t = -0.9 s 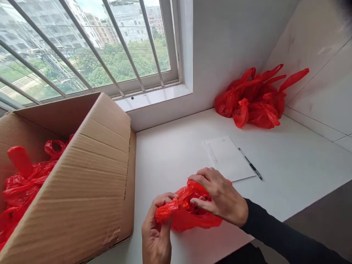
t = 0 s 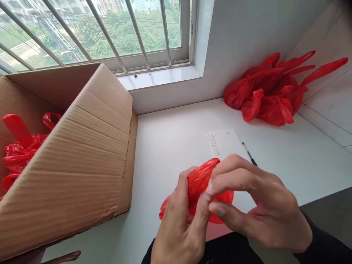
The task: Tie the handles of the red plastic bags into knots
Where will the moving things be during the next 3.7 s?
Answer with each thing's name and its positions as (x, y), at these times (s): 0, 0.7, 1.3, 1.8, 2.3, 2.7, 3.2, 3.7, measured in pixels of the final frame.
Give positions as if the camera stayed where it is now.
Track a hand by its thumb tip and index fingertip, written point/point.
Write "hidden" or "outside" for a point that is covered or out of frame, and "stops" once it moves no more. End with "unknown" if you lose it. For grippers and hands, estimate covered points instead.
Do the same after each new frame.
red plastic bag: (202, 189) (199, 202) (196, 204) (202, 214) (202, 201) (191, 198) stops
left hand: (217, 199)/(206, 169) (217, 206)/(220, 213) (192, 186)/(195, 199) (188, 198)/(195, 190) (186, 202)/(181, 184) (166, 212)/(164, 192) (193, 204)/(193, 186) (191, 202)/(190, 182)
right hand: (212, 209)/(208, 196) (207, 201)/(198, 197) (200, 205)/(194, 195) (191, 191)/(188, 199) (202, 173)/(203, 164) (214, 168)/(208, 167) (197, 200)/(193, 182) (204, 189)/(195, 176)

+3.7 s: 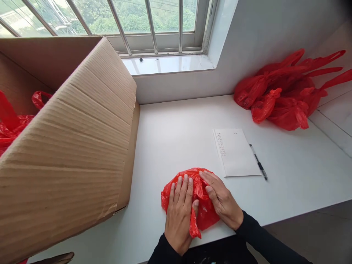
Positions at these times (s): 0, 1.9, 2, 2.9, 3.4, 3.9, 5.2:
red plastic bag: (193, 197) outside outside hidden hidden hidden hidden
red plastic bag: (264, 108) (264, 108) (264, 108) (264, 108) (263, 96) (233, 168) (206, 193)
left hand: (193, 200)/(193, 180) outside outside/(10, 183) unknown

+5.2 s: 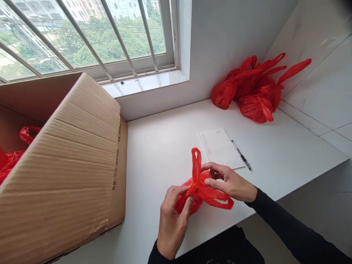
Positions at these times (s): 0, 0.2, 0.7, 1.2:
left hand: (191, 197)/(193, 192) (188, 199)/(192, 190) (186, 201)/(187, 194) (177, 202)/(174, 199)
right hand: (206, 180)/(199, 172) (202, 188)/(203, 190) (202, 190)/(200, 188) (208, 185)/(207, 184)

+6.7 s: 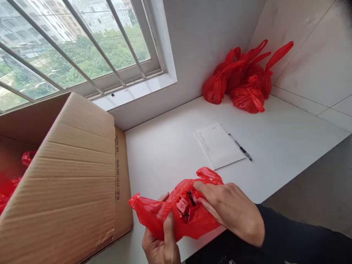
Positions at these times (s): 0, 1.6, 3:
red plastic bag: (184, 210) (183, 222) (191, 206)
right hand: (204, 198)/(197, 196) (191, 215)/(180, 217) (210, 174)/(212, 180)

